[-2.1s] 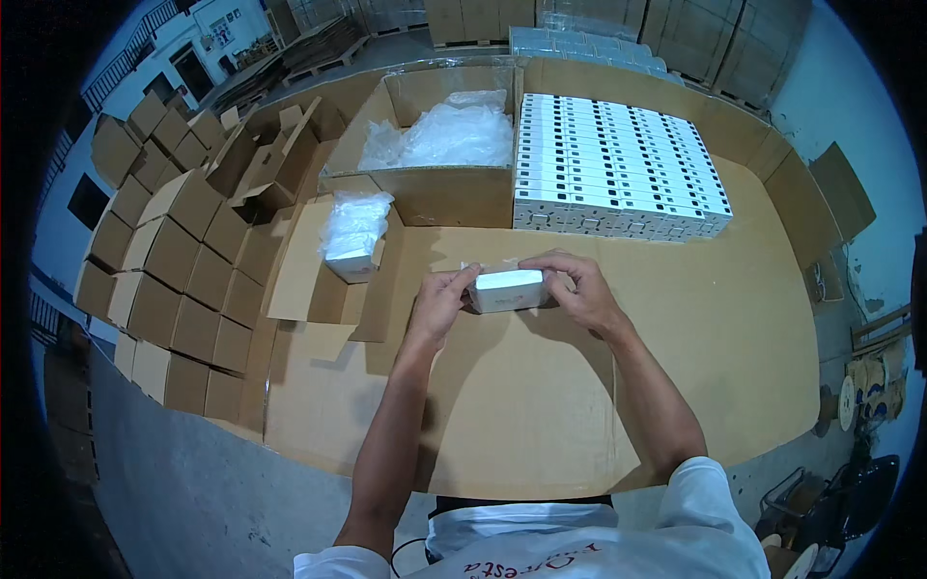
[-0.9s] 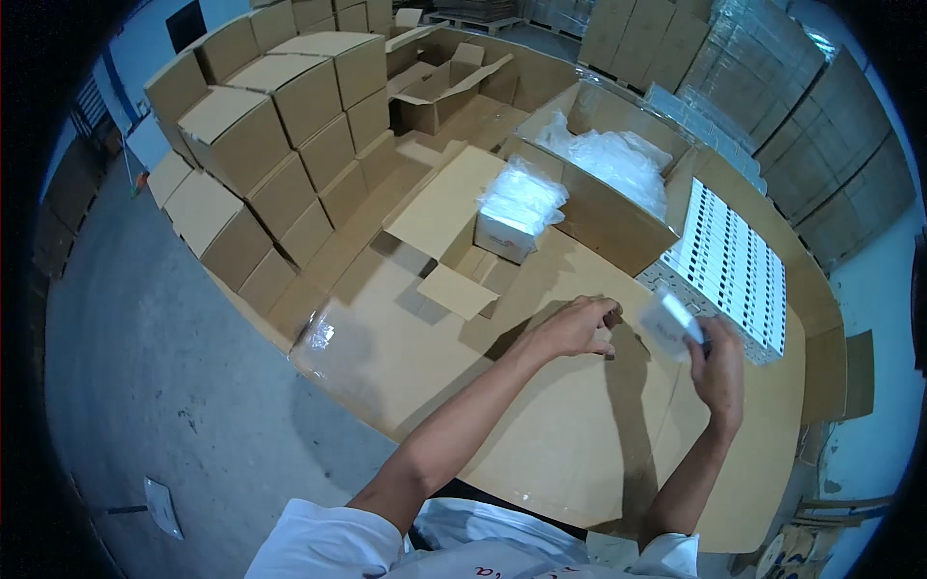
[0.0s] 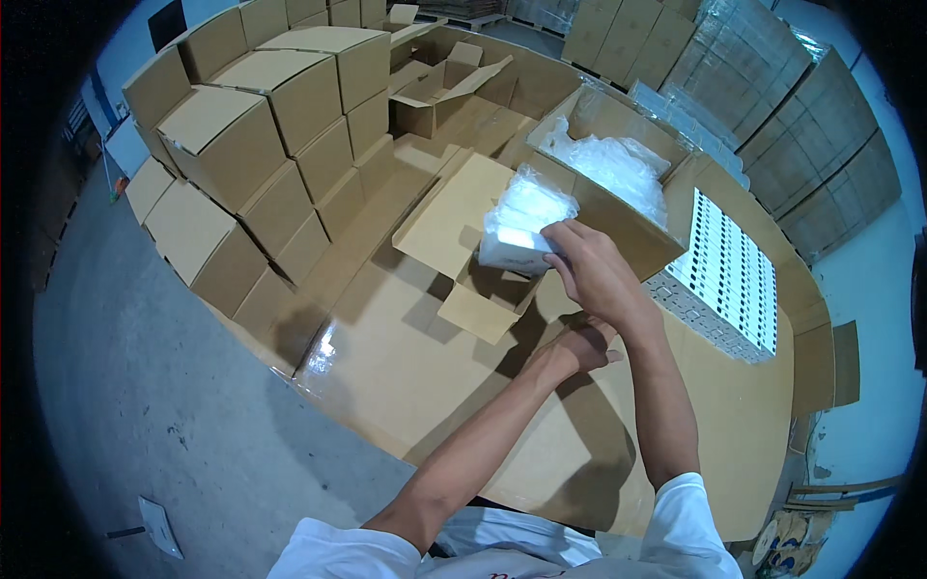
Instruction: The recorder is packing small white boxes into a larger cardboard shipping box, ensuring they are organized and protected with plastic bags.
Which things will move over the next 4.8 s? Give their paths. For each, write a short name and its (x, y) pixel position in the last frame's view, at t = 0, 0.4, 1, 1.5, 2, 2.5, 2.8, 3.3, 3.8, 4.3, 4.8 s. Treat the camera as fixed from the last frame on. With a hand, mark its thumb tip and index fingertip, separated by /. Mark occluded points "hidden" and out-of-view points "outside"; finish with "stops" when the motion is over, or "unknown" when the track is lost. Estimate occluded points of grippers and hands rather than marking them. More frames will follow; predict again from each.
small white box in a clear plastic bag: (517, 248) (507, 246) (514, 241) (520, 223) stops
small white box with red logo: hidden hidden hidden hidden hidden (793, 343) (785, 348) (764, 353) (681, 323) (678, 309) (676, 318)
left hand: (620, 354)/(615, 334) (617, 351)/(624, 326) (636, 350)/(641, 320) (681, 329)/(683, 305) (719, 344)/(721, 328) (727, 348)/(729, 332) (723, 349)/(730, 333) (708, 342)/(708, 325) (702, 305)/(700, 305) (698, 316)/(696, 270) (695, 326)/(700, 281)
right hand: (548, 258)/(545, 236) (536, 259)/(532, 237) (554, 250)/(560, 239) (674, 293)/(686, 249) (812, 336)/(821, 324) (808, 360)/(821, 347) (800, 364)/(807, 356) (787, 366)/(795, 354) (724, 348)/(733, 330) (719, 334)/(731, 324) (714, 344)/(726, 325)

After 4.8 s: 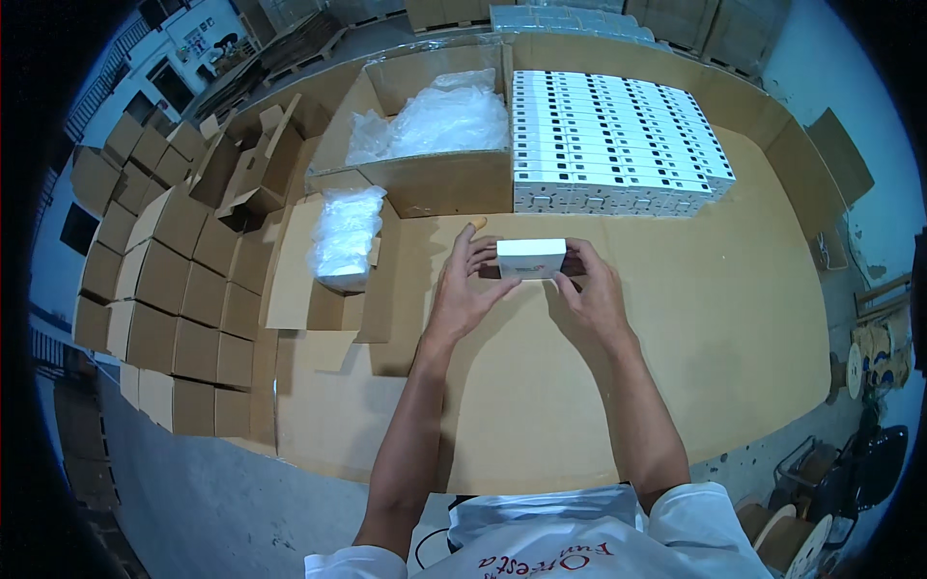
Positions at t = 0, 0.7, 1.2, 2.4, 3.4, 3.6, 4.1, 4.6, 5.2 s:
clear plastic bag: hidden hidden (468, 84) (561, 306) (532, 334) (539, 334) (538, 362) (533, 379) (537, 362)
left hand: (509, 276)/(484, 224) (459, 84)/(461, 79) (467, 86)/(470, 77) (533, 280)/(526, 262) (485, 284)/(479, 273) (495, 290)/(486, 276) (531, 338)/(531, 307) (529, 334)/(525, 313) (523, 327)/(512, 304)
right hand: (559, 276)/(564, 245) (572, 268)/(586, 228) (592, 261)/(603, 222) (595, 310)/(606, 287) (569, 315)/(575, 310) (575, 311)/(579, 308) (554, 333)/(555, 327) (549, 341)/(546, 333) (552, 319)/(557, 327)

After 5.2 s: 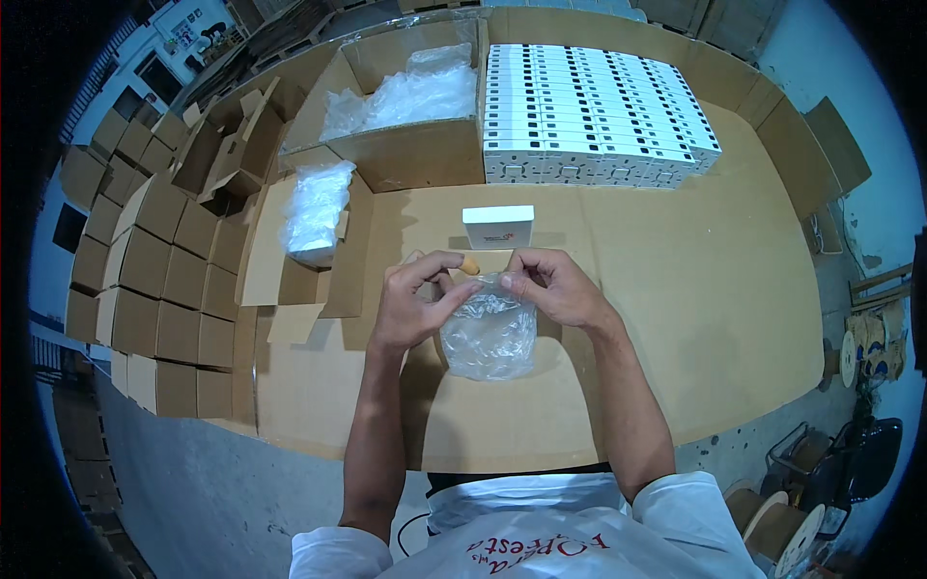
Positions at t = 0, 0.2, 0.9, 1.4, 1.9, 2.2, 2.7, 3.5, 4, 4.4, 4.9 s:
small white box with red logo: (498, 227) (498, 227) (498, 227) (527, 190) (509, 216) (500, 236) (479, 256) (481, 268) (477, 256) (492, 248) (488, 256)
clear plastic bag: (488, 329) (483, 308) (469, 284) (468, 280) (461, 286) (458, 292) (471, 296) (477, 300) (479, 283) (491, 269) (482, 247)
left hand: (472, 291)/(460, 267) (469, 297)/(445, 242) (453, 305)/(448, 254) (451, 301)/(445, 249) (449, 301)/(443, 253) (451, 304)/(444, 254) (465, 290)/(462, 254) (461, 250)/(467, 241) (454, 237)/(448, 218) (444, 242)/(429, 217) (432, 247)/(415, 218)
right hand: (502, 282)/(509, 291) (505, 277)/(509, 282) (533, 232)/(537, 194) (548, 215)/(564, 208) (544, 230)/(555, 219) (534, 242)/(547, 226) (511, 254)/(523, 243) (508, 259)/(512, 244) (496, 259)/(507, 242) (513, 252)/(524, 230) (522, 242)/(524, 231)

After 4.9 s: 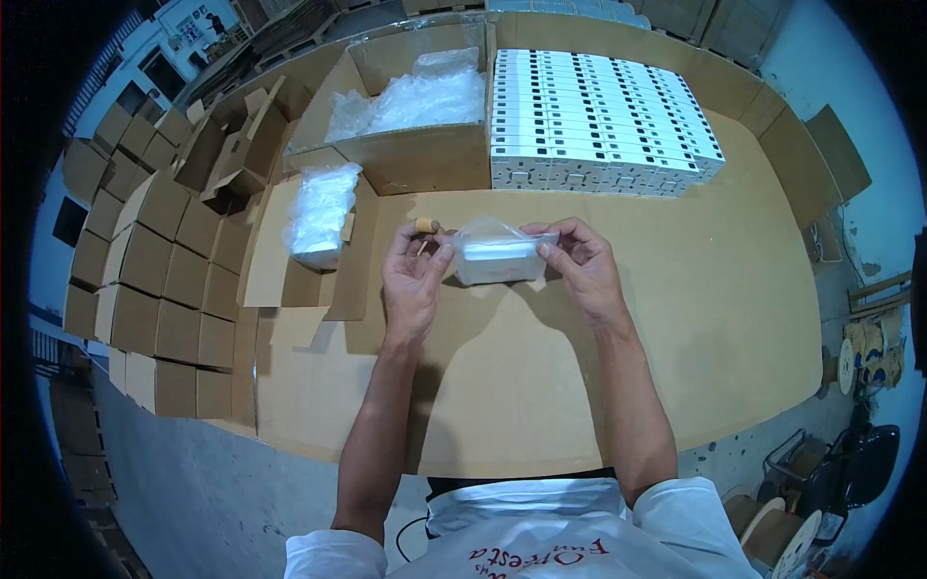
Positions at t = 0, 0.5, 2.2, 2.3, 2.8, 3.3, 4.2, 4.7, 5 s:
small white box with red logo: (500, 261) (510, 263) (493, 268) (494, 269) (506, 268) (496, 287) (307, 274) (300, 294) (301, 291)
clear plastic bag: (500, 252) (502, 263) (494, 261) (494, 262) (507, 267) (502, 284) (314, 267) (304, 291) (304, 287)
left hand: (449, 251)/(432, 221) (480, 269)/(478, 247) (450, 247)/(466, 255) (449, 247)/(466, 255) (453, 243)/(457, 227) (465, 307)/(461, 279) (412, 325)/(410, 303) (422, 324)/(418, 308) (423, 316)/(419, 303)
right hand: (539, 247)/(542, 237) (518, 274)/(513, 251) (533, 262)/(513, 245) (532, 267)/(512, 254) (525, 276)/(521, 252) (501, 299)/(502, 283) (280, 308)/(280, 291) (277, 316)/(260, 301) (280, 317)/(261, 309)

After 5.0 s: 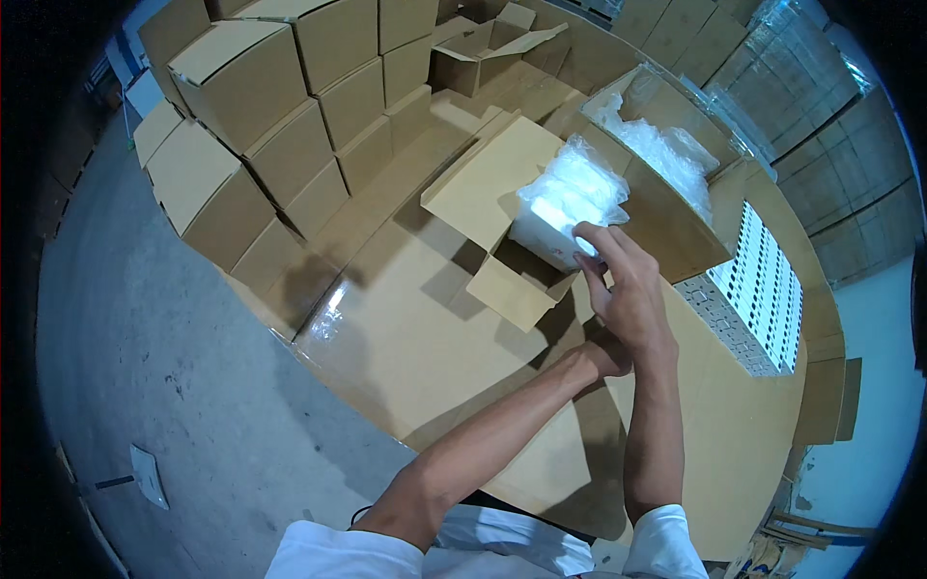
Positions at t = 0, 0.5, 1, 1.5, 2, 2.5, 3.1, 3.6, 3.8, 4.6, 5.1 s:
small white box with red logo: (555, 232) (546, 240) (599, 224) stops
clear plastic bag: (553, 229) (546, 237) (600, 221) stops
small white box with red logo: hidden hidden hidden hidden (814, 364) (807, 374) (763, 357) (715, 335) (720, 313) (704, 317) (708, 319)
left hand: (654, 352)/(652, 336) (660, 354)/(659, 333) (721, 339)/(726, 319) (746, 348)/(748, 335) (751, 353)/(753, 341) (745, 353)/(747, 340) (735, 339)/(732, 323) (736, 312)/(733, 315) (736, 325)/(733, 307) (720, 329)/(732, 283) (762, 296)/(760, 256)
right hand: (584, 261)/(580, 235) (587, 261)/(584, 236) (729, 294)/(738, 263) (841, 360)/(845, 351) (824, 380)/(837, 366) (808, 387)/(821, 381) (789, 370)/(797, 361) (759, 359)/(768, 346) (755, 352)/(760, 344) (737, 351)/(752, 337) (740, 355)/(755, 336)

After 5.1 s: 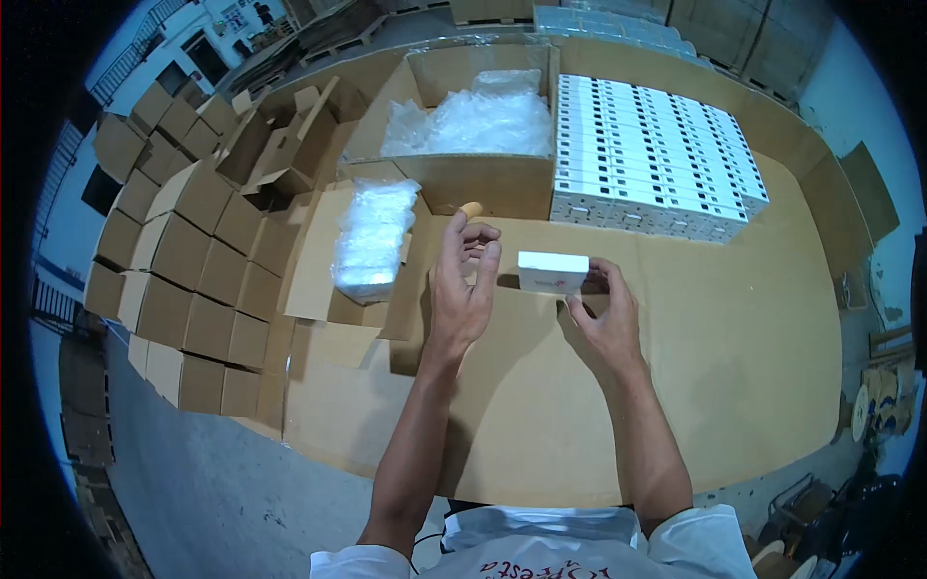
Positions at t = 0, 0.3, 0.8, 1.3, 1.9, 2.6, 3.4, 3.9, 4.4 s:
clear plastic bag: hidden hidden (430, 103) (441, 46) (565, 333) (566, 383) (543, 398) (550, 386) (555, 348)
left hand: (498, 246)/(473, 208) (478, 102)/(457, 91) (435, 106)/(418, 105) (422, 55)/(415, 48) (529, 336)/(529, 288) (540, 369)/(545, 334) (528, 370)/(536, 349) (533, 359)/(540, 342) (542, 381)/(539, 312)
right hand: (573, 300)/(588, 266) (580, 300)/(598, 261) (586, 281)/(600, 247) (597, 280)/(615, 243) (600, 339)/(610, 279) (570, 375)/(567, 358) (558, 390)/(566, 383) (570, 379)/(578, 374) (578, 367)/(586, 352)

